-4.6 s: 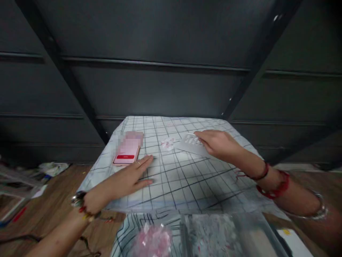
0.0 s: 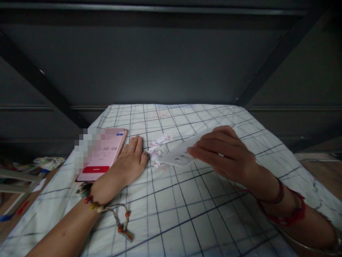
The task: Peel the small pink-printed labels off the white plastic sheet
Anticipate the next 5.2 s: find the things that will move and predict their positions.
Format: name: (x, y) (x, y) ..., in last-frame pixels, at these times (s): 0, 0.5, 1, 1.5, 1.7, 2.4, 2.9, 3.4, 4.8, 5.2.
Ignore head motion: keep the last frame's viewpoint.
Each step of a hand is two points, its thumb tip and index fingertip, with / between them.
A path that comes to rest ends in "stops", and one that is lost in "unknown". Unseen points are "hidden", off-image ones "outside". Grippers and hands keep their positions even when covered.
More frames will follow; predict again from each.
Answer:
translucent white plastic sheet: (186, 152) (185, 153) (186, 151) (185, 151) (183, 148) (192, 148) (200, 149) (188, 143) stops
right hand: (194, 153)/(188, 155) (194, 153)/(188, 158) (196, 147)/(190, 154) (191, 149)/(187, 153) (193, 148)/(186, 152) (205, 143)/(196, 149) (218, 135)/(205, 148) (202, 137)/(190, 143) (205, 136)/(191, 144) (206, 138)/(187, 145)

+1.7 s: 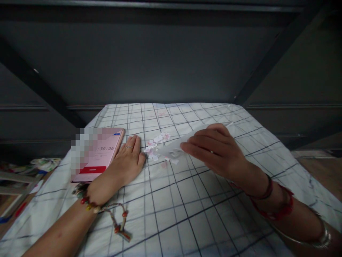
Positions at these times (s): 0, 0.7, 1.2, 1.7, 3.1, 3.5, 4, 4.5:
translucent white plastic sheet: (179, 147) (188, 147) (196, 147) (185, 142) (185, 143) (185, 143) (183, 142) (185, 141)
right hand: (189, 147)/(182, 150) (201, 142)/(192, 148) (214, 133)/(202, 146) (199, 135)/(187, 142) (201, 135)/(188, 143) (202, 136)/(184, 144) (200, 136)/(181, 143) (201, 133)/(182, 140)

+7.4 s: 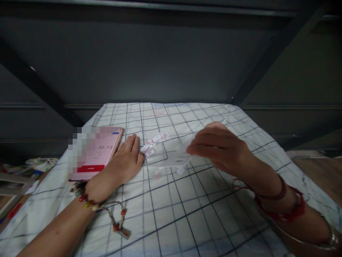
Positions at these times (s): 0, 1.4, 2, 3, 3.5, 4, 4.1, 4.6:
translucent white plastic sheet: (183, 156) (190, 132) (191, 127) (187, 140) (190, 137) (193, 129) (187, 130) (194, 134)
right hand: (194, 146)/(188, 156) (205, 127)/(187, 130) (208, 123)/(191, 125) (204, 132)/(187, 140) (208, 130)/(190, 137) (211, 124)/(192, 127) (207, 125)/(189, 129) (214, 127)/(196, 134)

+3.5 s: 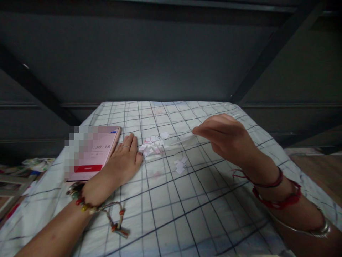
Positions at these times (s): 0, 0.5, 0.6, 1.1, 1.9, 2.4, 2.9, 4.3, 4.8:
translucent white plastic sheet: (188, 135) (192, 127) (186, 128) (192, 133) (194, 134) (193, 134) (200, 134) (180, 146) (181, 143)
right hand: (206, 128)/(188, 135) (209, 122)/(191, 125) (205, 123)/(188, 128) (212, 125)/(195, 133) (214, 125)/(194, 132) (212, 124)/(193, 132) (218, 124)/(204, 134) (197, 137)/(184, 146) (198, 133)/(184, 141)

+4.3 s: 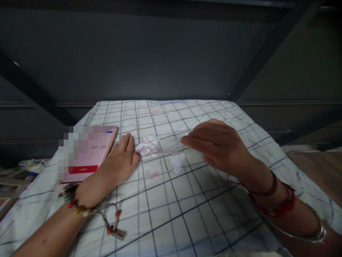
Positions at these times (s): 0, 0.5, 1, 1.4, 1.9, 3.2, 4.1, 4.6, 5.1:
translucent white plastic sheet: (176, 146) (177, 143) (177, 143) (175, 142) (180, 141) (194, 139) (177, 142) (181, 134) (176, 139)
right hand: (193, 136)/(180, 145) (194, 133)/(180, 141) (193, 134)/(178, 141) (192, 134)/(176, 142) (198, 131)/(180, 139) (208, 130)/(191, 138) (195, 134)/(178, 142) (203, 129)/(184, 133) (197, 134)/(177, 139)

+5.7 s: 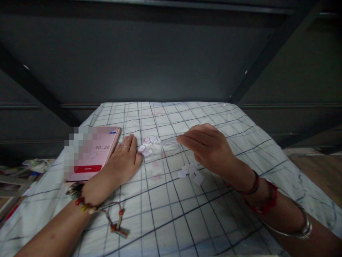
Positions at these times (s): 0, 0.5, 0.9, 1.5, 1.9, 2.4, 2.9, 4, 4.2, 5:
translucent white plastic sheet: (174, 143) (177, 144) (177, 147) (173, 149) (169, 152) (166, 156) (182, 138) (188, 146) (180, 160) (166, 147)
left hand: (137, 152)/(137, 137) (137, 152)/(137, 139) (138, 150)/(135, 139) (138, 150)/(135, 139) (132, 150)/(132, 134) (124, 154)/(135, 137) (124, 156)/(134, 139) (125, 155)/(134, 139) stops
right hand: (195, 138)/(175, 143) (196, 134)/(177, 144) (193, 138)/(178, 148) (189, 141)/(174, 149) (181, 146)/(168, 152) (176, 152)/(168, 159) (202, 133)/(184, 138) (214, 142)/(189, 147) (209, 146)/(186, 157) (186, 139)/(173, 148)

